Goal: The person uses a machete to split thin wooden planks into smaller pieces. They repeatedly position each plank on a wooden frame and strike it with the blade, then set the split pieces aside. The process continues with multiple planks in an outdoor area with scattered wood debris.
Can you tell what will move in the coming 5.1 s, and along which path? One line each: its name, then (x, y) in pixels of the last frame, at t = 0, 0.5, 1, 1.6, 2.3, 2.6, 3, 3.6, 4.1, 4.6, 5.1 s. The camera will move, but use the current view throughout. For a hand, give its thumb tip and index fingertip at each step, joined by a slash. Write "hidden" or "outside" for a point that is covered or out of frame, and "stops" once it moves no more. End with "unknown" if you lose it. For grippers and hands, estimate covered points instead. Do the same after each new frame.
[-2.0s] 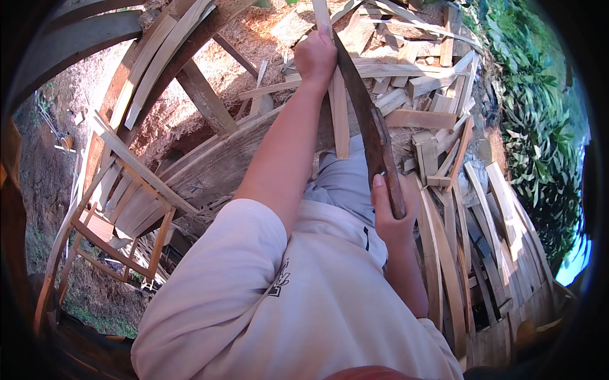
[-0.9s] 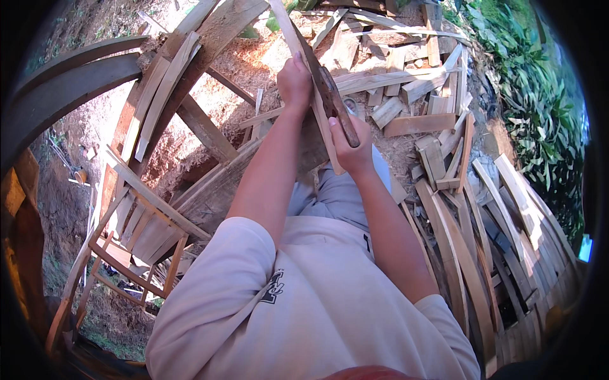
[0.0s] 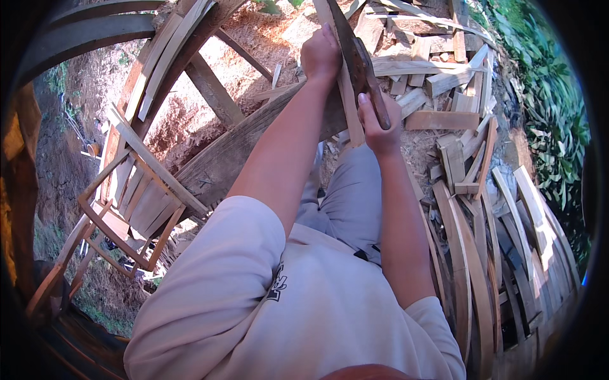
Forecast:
hand saw with wooden handle: (352, 55) (356, 74) (368, 92) (348, 54) (367, 93) (348, 35) (355, 55) (365, 105) (357, 58) (377, 139) (351, 42)
long thin wooden strip: (338, 55) (337, 53) (341, 54) (339, 46) (338, 53) (340, 43) (344, 51) stops
left hand: (326, 26)/(328, 41) (328, 27)/(331, 41) (333, 29)/(334, 44) (333, 29)/(333, 45) (331, 27)/(331, 43) (337, 30)/(336, 46) stops
right hand: (361, 98)/(361, 108) (361, 134)/(362, 143) (379, 159)/(381, 175) (347, 95)/(350, 105) (366, 154)/(369, 169) (349, 77)/(355, 92) (357, 114)/(358, 126) (370, 173)/(373, 188) (355, 110)/(357, 121) (380, 223)/(379, 235) (352, 81)/(357, 96)

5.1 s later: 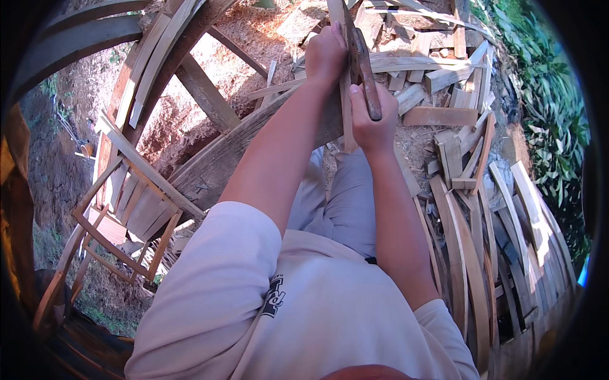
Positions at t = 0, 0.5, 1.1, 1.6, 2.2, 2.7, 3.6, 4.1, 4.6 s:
hand saw with wooden handle: (355, 43) (348, 40) (356, 56) (380, 125) (352, 52) (362, 62) (365, 68) (358, 59) (359, 64)
long thin wooden strip: (344, 52) (325, 37) (339, 45) (347, 50) (345, 51) (348, 54) (347, 55) (345, 53) (343, 52)
left hand: (338, 22)/(338, 39) (326, 25)/(329, 38) (332, 19)/(331, 36) stops
right hand: (355, 85)/(360, 101) (342, 100)/(346, 112) (352, 110)/(355, 121) (388, 212)/(387, 226) (355, 104)/(360, 118) (360, 116)/(362, 127) (373, 108)/(374, 122) (358, 106)/(362, 119) (356, 116)/(358, 125)

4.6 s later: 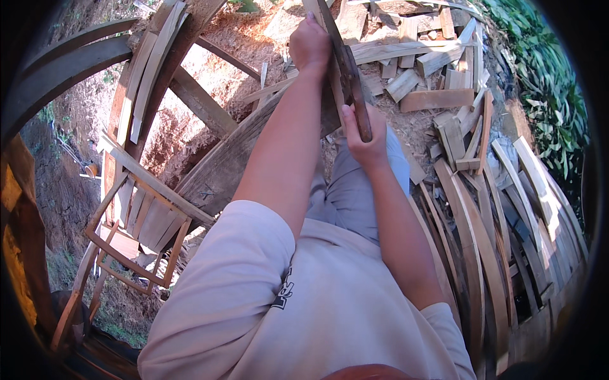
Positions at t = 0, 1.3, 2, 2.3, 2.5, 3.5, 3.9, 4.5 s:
hand saw with wooden handle: (342, 57) (337, 36) (334, 46) (342, 65) (350, 97) (368, 105) (375, 119) (424, 291)
long thin wooden strip: (326, 47) (325, 46) (304, 40) (299, 42) (298, 47) (328, 49) (326, 47) (405, 137)
left hand: (310, 16)/(315, 28) (309, 14)/(312, 27) (292, 18)/(296, 31) (287, 27)/(292, 39) (290, 17)/(292, 30) (309, 24)/(312, 37) (312, 27)/(317, 41) (399, 138)/(402, 134)
right hand: (345, 109)/(349, 117) (342, 77)/(353, 93) (338, 88)/(344, 96) (340, 114)/(346, 121) (362, 153)/(366, 160) (380, 169)/(381, 175) (390, 178)/(396, 189) (407, 309)/(411, 307)

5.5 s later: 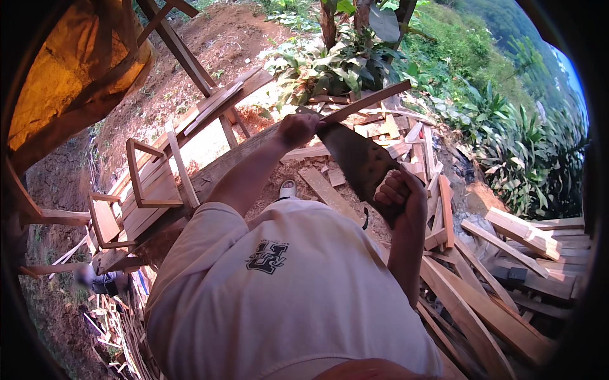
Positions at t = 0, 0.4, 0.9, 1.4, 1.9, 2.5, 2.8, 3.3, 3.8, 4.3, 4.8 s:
hand saw with wooden handle: (356, 157) (336, 153) (321, 150) (310, 147) (298, 155) (306, 161) (307, 162) (307, 164) (303, 162) (311, 144) (343, 154)
long thin wooden strip: (328, 120) (310, 108) (284, 115) (272, 105) (257, 115) (266, 121) (268, 123) (266, 125) (264, 127) (302, 103) (308, 132)
left hand: (322, 125)/(311, 125) (307, 118)/(294, 123) (283, 114)/(287, 126) (247, 83)/(248, 89) (242, 41)/(251, 58) (261, 47)/(265, 65) (264, 50)/(269, 67) (264, 53)/(270, 69) (257, 56)/(264, 72) (324, 81)/(321, 94) (275, 153)/(267, 153)
right hand: (402, 167)/(405, 182) (384, 176)/(385, 194) (336, 180)/(340, 194) (324, 185)/(331, 194) (332, 185)/(337, 201) (339, 184)/(348, 206) (341, 189)/(348, 210) (339, 191)/(346, 207) (323, 186)/(327, 198) (331, 142)/(342, 159) (409, 162)/(414, 176)

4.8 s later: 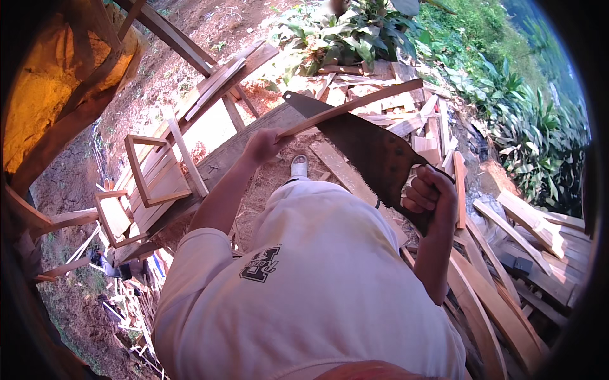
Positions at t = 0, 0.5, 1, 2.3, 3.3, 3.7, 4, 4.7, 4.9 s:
hand saw with wooden handle: (366, 152) (485, 179) (432, 163) (422, 175) (415, 75) (371, 62) (366, 92) (354, 112) (356, 111)
long thin wooden strip: (325, 115) (293, 107) (365, 87) (361, 150) (382, 132) (342, 113) (308, 110) (302, 105) (300, 110)
left hand: (290, 139)/(281, 137) (280, 122)/(298, 140) (344, 100)/(362, 121) (358, 144)/(367, 155) (361, 172)/(364, 163) (338, 149)/(341, 143) (310, 121)/(314, 122) (300, 105)/(305, 108) (299, 110)/(303, 113)
right hand: (438, 169)/(441, 185) (488, 203)/(481, 216) (433, 180)/(429, 195) (393, 209)/(405, 198) (402, 105)/(401, 105) (369, 85)/(369, 83) (369, 115)/(366, 117) (354, 145)/(352, 147) (354, 143)/(353, 145)

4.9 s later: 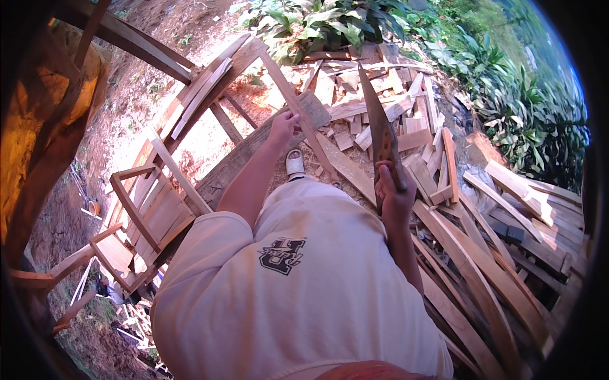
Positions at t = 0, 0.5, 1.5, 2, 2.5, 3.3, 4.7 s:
hand saw with wooden handle: (381, 130) (364, 125) (328, 114) (351, 131) (388, 140) (293, 119) (347, 160)
long thin wooden strip: (299, 114) (300, 126) (299, 126) (298, 125) (323, 144) (247, 145) (353, 176)
left hand: (297, 115)/(302, 118) (299, 127)/(303, 130) (298, 148)/(289, 149) (312, 163)/(320, 158) (338, 169)/(341, 165) (293, 184)/(291, 184) (329, 155)/(327, 148)
right hand: (382, 167)/(379, 167) (375, 172)/(372, 173) (358, 164)/(355, 167) (374, 167)/(370, 170) (377, 154)/(377, 155) (276, 164)/(281, 160) (364, 169)/(351, 164)

